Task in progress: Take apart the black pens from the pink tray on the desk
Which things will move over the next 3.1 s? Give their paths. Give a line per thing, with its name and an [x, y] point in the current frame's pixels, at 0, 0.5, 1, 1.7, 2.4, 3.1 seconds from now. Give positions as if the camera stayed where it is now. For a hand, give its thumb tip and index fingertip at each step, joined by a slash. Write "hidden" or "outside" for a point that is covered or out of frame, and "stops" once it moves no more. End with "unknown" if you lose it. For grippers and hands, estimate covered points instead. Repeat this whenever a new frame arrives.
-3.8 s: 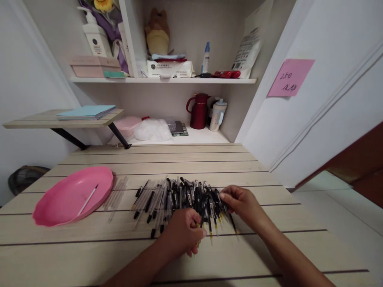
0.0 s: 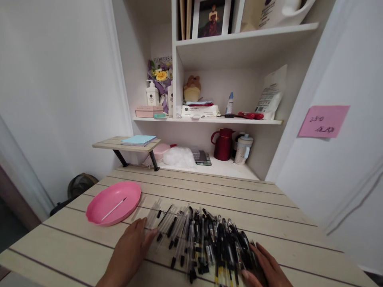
pile of black pens and clear pen barrels: [203, 239] [204, 221] stops
left hand: [152, 232]/[146, 221] [145, 240]/[143, 237] [163, 204]/[159, 215] [180, 167]/[178, 183] stops

